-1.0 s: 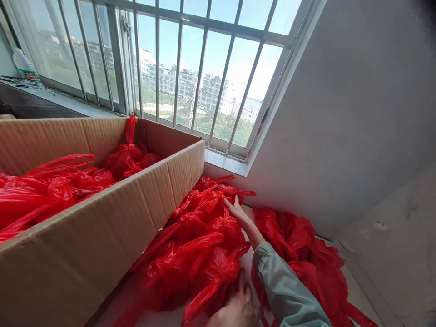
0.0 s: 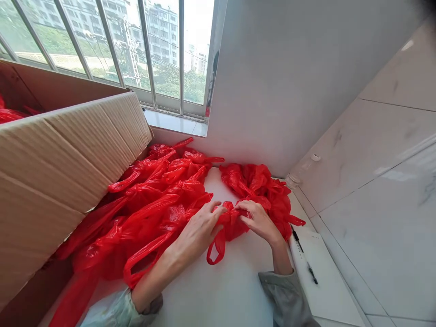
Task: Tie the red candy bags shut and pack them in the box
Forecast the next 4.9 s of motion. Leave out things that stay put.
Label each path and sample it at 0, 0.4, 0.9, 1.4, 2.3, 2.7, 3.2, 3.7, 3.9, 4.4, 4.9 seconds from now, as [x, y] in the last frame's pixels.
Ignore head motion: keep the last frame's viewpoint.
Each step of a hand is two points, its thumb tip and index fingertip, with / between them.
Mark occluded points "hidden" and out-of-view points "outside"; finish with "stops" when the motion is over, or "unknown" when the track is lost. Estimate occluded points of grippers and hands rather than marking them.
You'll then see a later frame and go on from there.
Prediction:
red plastic candy bag: [232, 223] [231, 228] [230, 236] [228, 232] [230, 231] [232, 234] [235, 235] [235, 228] [237, 229] [233, 234] [240, 238]
left hand: [217, 224]/[227, 218] [221, 223]/[220, 221] [222, 230]/[228, 224] [206, 225]/[205, 229] [211, 224]/[202, 225] [216, 236]/[215, 221] [215, 233]/[211, 238] [206, 237]/[205, 218] [206, 235]/[192, 236] [189, 194]/[181, 205] [215, 227]/[237, 220]
right hand: [242, 218]/[232, 214] [243, 217]/[238, 219] [228, 226]/[228, 228] [251, 224]/[255, 228] [256, 216]/[262, 224] [261, 216]/[256, 214] [260, 211]/[260, 215] [288, 197]/[292, 204] [290, 202]/[288, 208] [288, 224]/[307, 239] [279, 253]/[299, 261]

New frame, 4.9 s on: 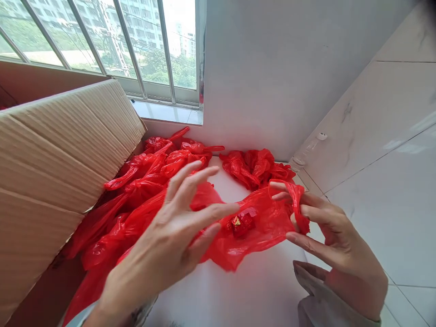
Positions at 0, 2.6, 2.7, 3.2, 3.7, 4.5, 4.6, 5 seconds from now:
red plastic candy bag: [244, 225] [237, 220] [238, 220] [233, 224] [240, 227] [240, 229] stops
left hand: [215, 218]/[238, 209] [209, 226]/[221, 189] [208, 227]/[221, 191] [201, 232]/[221, 198] [203, 234]/[223, 200] stops
right hand: [285, 238]/[306, 245] [309, 210]/[307, 202] [271, 214]/[264, 212] [234, 216]/[233, 212] [253, 205]/[244, 200] [254, 211]/[242, 205] [253, 215]/[244, 209] [256, 216]/[246, 213]

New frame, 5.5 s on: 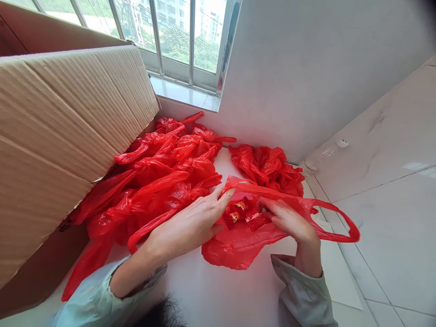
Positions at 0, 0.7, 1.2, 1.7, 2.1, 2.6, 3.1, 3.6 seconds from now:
right hand: [271, 217]/[264, 215] [265, 213]/[251, 200] [240, 219]/[231, 210] [242, 214]/[229, 203] [254, 205]/[245, 197] [246, 216]/[238, 216] [242, 215]/[233, 215] [260, 203]/[254, 201]

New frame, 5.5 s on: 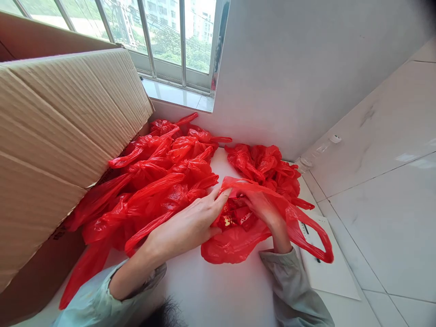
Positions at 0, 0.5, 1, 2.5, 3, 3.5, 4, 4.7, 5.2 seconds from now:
red plastic candy bag: [238, 223] [239, 224] [239, 224] [229, 219] [238, 223] [241, 217] [245, 227] [251, 238] [248, 238]

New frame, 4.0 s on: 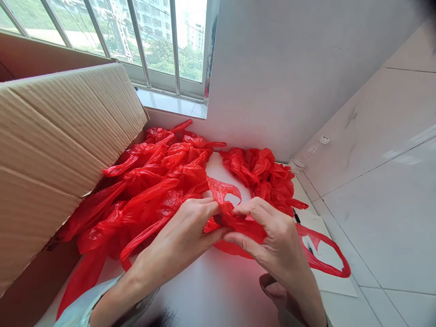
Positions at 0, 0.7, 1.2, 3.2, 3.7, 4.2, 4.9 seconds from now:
red plastic candy bag: [237, 229] [242, 238] [239, 238] [241, 233] [242, 232] [239, 219] [246, 246]
left hand: [232, 225]/[225, 229] [226, 226]/[215, 237] [229, 230]/[223, 245] [239, 214]/[239, 224] [249, 222]/[241, 226] [210, 176]/[212, 191] unknown
right hand: [229, 229]/[233, 219] [261, 212]/[245, 242] [237, 225]/[234, 222] [245, 207]/[240, 198] [237, 210]/[234, 201] [300, 226]/[289, 212] [248, 239]/[237, 243]

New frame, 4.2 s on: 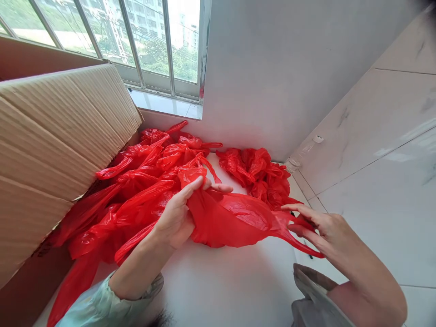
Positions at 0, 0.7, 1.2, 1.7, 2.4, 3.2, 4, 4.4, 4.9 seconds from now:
red plastic candy bag: [234, 220] [239, 246] [225, 254] [222, 239] [228, 237] [221, 231] [224, 225] [234, 217] [235, 222]
right hand: [294, 225]/[284, 212] [241, 239]/[229, 243] [245, 224]/[226, 208] [246, 195]/[245, 199] [239, 204]/[227, 188] [232, 202]/[220, 190] [245, 201]/[238, 205] [261, 194]/[254, 195] [260, 216]/[247, 195]

